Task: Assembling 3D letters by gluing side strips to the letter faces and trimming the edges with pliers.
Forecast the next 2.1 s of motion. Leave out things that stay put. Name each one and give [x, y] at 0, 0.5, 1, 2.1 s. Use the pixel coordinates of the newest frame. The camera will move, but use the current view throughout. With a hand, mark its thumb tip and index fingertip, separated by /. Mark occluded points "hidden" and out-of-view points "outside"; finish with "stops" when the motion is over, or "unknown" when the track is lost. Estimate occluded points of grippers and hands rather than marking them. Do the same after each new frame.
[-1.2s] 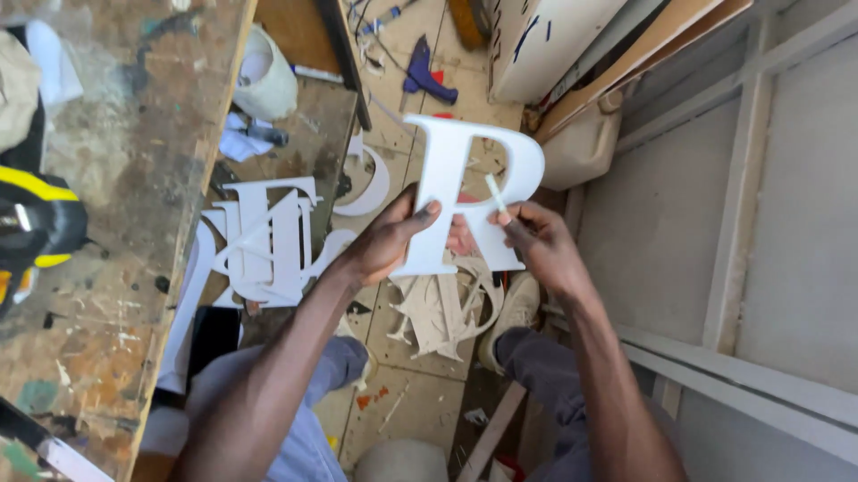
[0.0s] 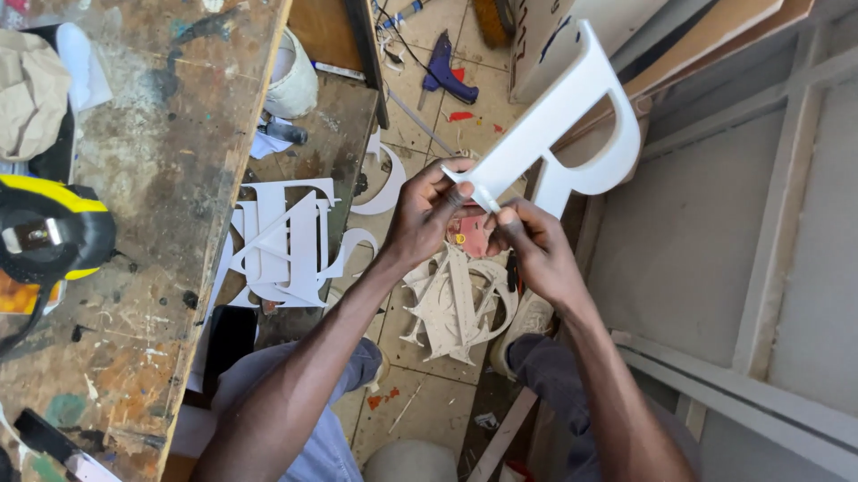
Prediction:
white letter R: [547, 147] [552, 155] [548, 154] [527, 133]
short white side strip: [479, 194] [470, 198] [468, 198] [456, 184]
left hand: [467, 185]/[471, 161] [469, 203]/[474, 188] [475, 212]/[475, 191] [446, 169]/[444, 163]
right hand: [497, 211]/[481, 227] [488, 211]/[481, 232] [485, 213]/[480, 237] [480, 213]/[501, 246]

